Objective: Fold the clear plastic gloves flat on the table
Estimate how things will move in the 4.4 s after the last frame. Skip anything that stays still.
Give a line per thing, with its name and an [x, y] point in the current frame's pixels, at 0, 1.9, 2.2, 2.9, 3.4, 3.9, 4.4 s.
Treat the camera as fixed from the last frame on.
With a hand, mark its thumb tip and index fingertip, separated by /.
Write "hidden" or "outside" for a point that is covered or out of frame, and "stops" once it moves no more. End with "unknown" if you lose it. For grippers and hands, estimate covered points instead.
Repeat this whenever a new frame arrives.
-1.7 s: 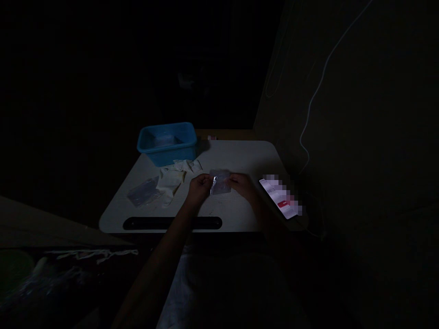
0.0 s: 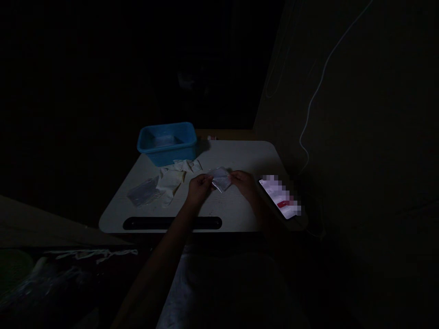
clear plastic glove: [221, 179] [219, 176] [218, 180] [212, 173] [171, 133] [166, 142] [168, 144]
left hand: [213, 177]/[212, 183] [210, 175]/[209, 179] [212, 176]/[211, 174] [203, 171]/[200, 164] [160, 136]/[165, 134] [153, 139]/[157, 142] [154, 144]/[155, 144]
right hand: [228, 176]/[227, 177] [229, 175]/[228, 177] [227, 178]/[226, 179] [223, 171]/[221, 165] [183, 132]/[178, 132] [174, 138]/[170, 140] [173, 148]/[169, 145]

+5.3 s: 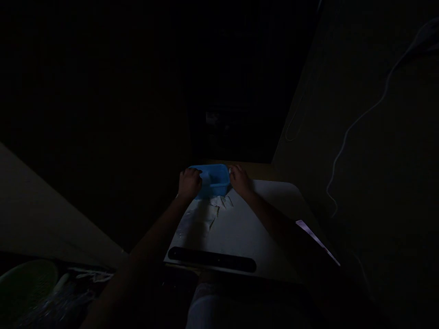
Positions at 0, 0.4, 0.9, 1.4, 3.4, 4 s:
clear plastic glove: [185, 222] [185, 222] [185, 222] [178, 223] [253, 213] [252, 213]
left hand: [200, 179]/[202, 174] [225, 211]/[225, 203] [232, 211]/[230, 204] [200, 219]/[198, 210] unknown
right hand: [232, 173]/[227, 167] [252, 207]/[246, 201] [257, 213]/[253, 206] [257, 214]/[254, 208] [265, 212]/[261, 208] [260, 215]/[255, 210]

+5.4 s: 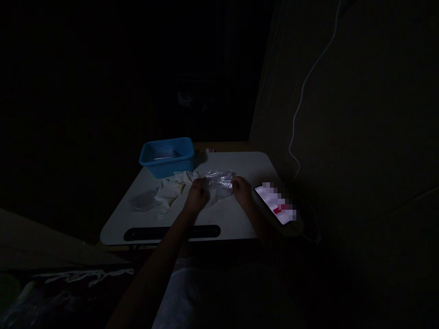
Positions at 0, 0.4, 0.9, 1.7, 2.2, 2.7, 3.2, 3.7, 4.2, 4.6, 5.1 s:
clear plastic glove: [219, 185] [215, 187] [215, 184] [222, 190] [222, 190] [220, 191] [220, 195] [219, 195] [223, 195] stops
left hand: [205, 192]/[208, 179] [204, 191]/[207, 182] [203, 190]/[204, 178] [212, 202]/[206, 206] [216, 209]/[220, 203] [216, 207]/[220, 202] [207, 196]/[214, 190] [215, 193]/[212, 182] stops
right hand: [234, 182]/[229, 181] [216, 199]/[218, 185] [229, 182]/[227, 184] [237, 182]/[236, 176] [236, 178]/[233, 185] [226, 189]/[224, 190] [229, 188]/[225, 185] [221, 195]/[220, 197] [237, 186]/[234, 177] [241, 189]/[240, 178] [242, 182]/[240, 181]

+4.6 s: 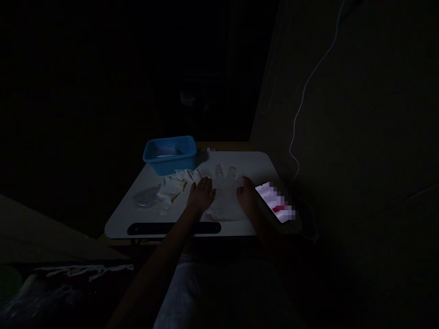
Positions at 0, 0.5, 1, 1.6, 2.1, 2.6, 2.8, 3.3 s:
right hand: [241, 187]/[240, 177] [243, 181]/[241, 179] [239, 186]/[244, 168] [234, 186]/[244, 167] [232, 188]/[232, 171] [232, 187]/[227, 178] [229, 188]/[224, 180] [227, 190]/[223, 184]

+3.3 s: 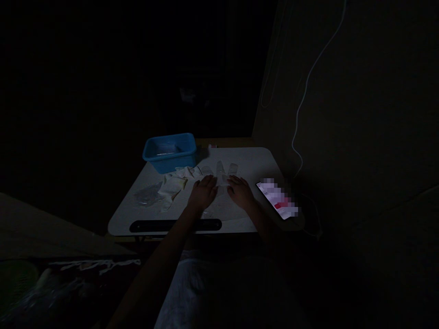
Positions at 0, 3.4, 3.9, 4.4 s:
clear plastic glove: [222, 190] [221, 178] [218, 181] [218, 183]
left hand: [216, 188]/[217, 179] [209, 189]/[205, 182] [203, 192]/[202, 184] unknown
right hand: [228, 187]/[225, 181] [235, 183]/[232, 181] [237, 186]/[234, 174] [236, 189]/[231, 180]

